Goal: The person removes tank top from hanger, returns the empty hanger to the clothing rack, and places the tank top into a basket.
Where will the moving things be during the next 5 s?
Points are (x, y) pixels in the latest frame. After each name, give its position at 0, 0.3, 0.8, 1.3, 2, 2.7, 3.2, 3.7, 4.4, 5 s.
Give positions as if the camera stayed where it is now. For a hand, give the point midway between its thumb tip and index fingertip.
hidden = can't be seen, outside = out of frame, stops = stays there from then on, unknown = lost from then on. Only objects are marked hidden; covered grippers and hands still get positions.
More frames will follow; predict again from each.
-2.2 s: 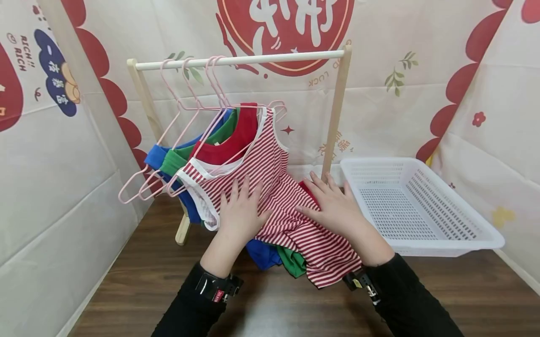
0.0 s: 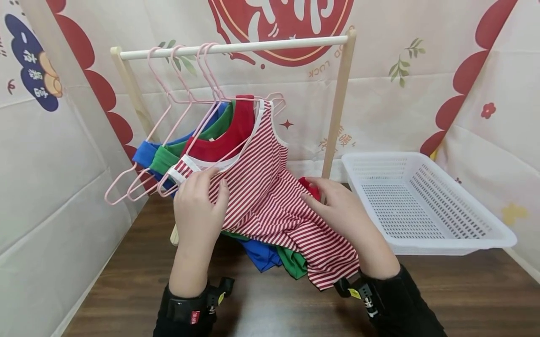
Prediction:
red and white striped tank top: (266, 195) (266, 195) (266, 195) (265, 195) (266, 195) (268, 193) (268, 191) (267, 194) (270, 198) (272, 206)
pink wire hanger: (221, 126) (221, 126) (223, 126) (225, 127) (232, 127) (238, 123) (234, 114) (228, 115) (240, 129) (250, 143)
left hand: (230, 175) (216, 173) (204, 172) (196, 172) (203, 174) (204, 170) (195, 167) (185, 168) (181, 171) (186, 174)
right hand: (310, 187) (309, 188) (310, 188) (309, 189) (307, 190) (307, 192) (310, 191) (313, 187) (328, 174) (342, 163)

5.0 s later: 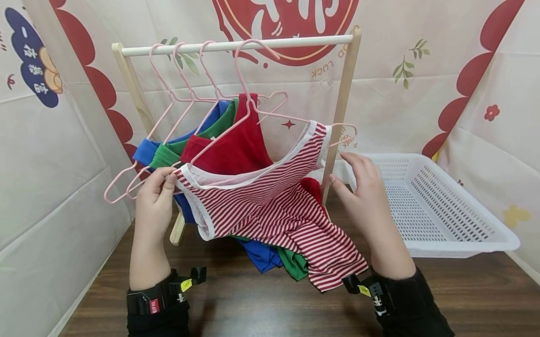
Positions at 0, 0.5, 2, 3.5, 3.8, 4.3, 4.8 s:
red and white striped tank top: (274, 206) (276, 214) (282, 222) stops
pink wire hanger: (251, 142) (268, 156) (296, 185) (311, 193) (314, 191) (319, 189) (323, 189)
left hand: (188, 173) (195, 177) (218, 185) (233, 189) (229, 183) (219, 178) (213, 176)
right hand: (344, 164) (347, 162) (335, 177) (336, 178) (340, 176) (347, 173) (352, 170)

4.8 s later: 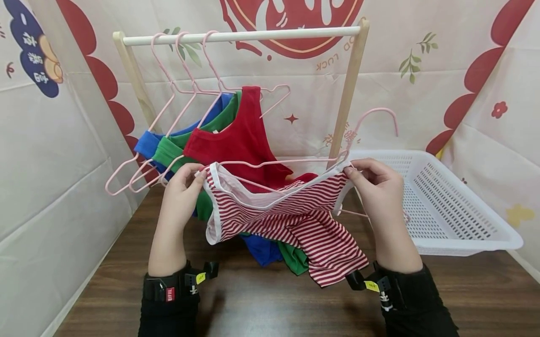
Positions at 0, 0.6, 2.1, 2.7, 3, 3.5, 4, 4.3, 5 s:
red and white striped tank top: (285, 214) (294, 220) stops
pink wire hanger: (326, 184) (328, 183) (317, 188) (309, 183) (301, 178) (288, 168) (278, 165) (273, 164) (262, 159)
left hand: (215, 170) (224, 176) (236, 186) (220, 177) (210, 174) (196, 170) (186, 170) (181, 170) (167, 168)
right hand: (356, 166) (358, 165) (343, 171) (341, 171) (343, 170) (345, 169) (345, 170) (346, 169) (350, 166)

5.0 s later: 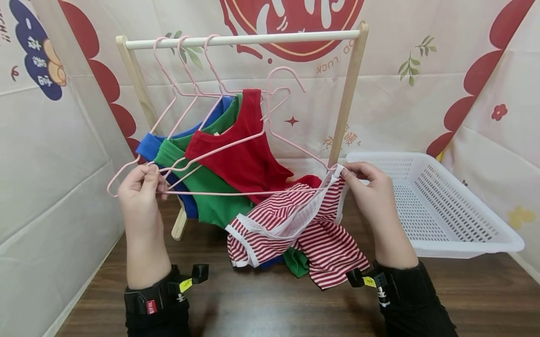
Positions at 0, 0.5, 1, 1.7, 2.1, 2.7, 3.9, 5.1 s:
pink wire hanger: (263, 161) (256, 157) (250, 145) (250, 136) (248, 125) (277, 118) (312, 108) (323, 118)
left hand: (169, 170) (157, 170) (154, 171) (163, 166) (174, 165) (215, 160) (269, 147) (281, 157)
right hand: (351, 168) (357, 167) (358, 172) (354, 171) (353, 170) (343, 175) (337, 177) (323, 192)

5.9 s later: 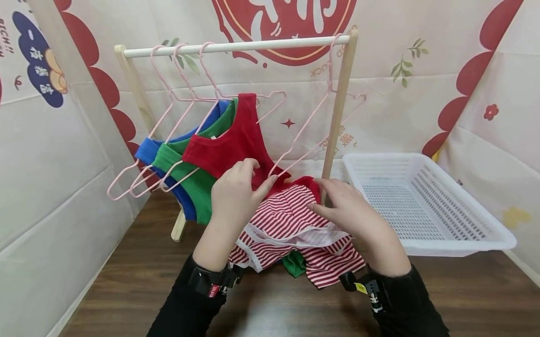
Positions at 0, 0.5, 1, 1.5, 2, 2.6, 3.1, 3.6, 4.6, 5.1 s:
red and white striped tank top: (294, 231) (294, 231) (294, 231) (290, 231) (289, 232) (292, 234) (303, 225) (311, 216) (379, 182) hidden
left hand: (274, 173) (271, 180) (269, 192) (266, 199) (265, 198) (264, 198) (267, 199) (272, 199) (277, 198) (281, 196)
right hand: (320, 194) (314, 201) (302, 230) (298, 226) (297, 228) (308, 214) (325, 200) (338, 187) (418, 155) unknown

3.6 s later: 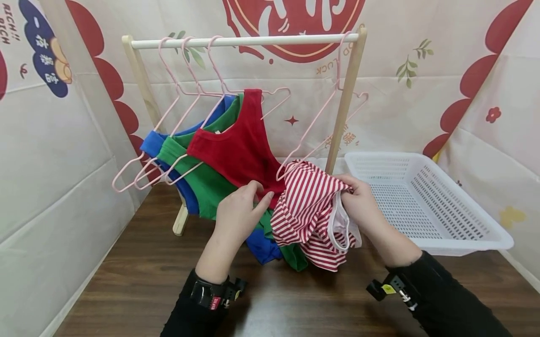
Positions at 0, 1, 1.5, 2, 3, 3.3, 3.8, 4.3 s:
red and white striped tank top: (314, 213) (382, 181) hidden hidden (407, 191) (398, 196) (388, 197) (387, 203)
right hand: (341, 185) (421, 155) unknown

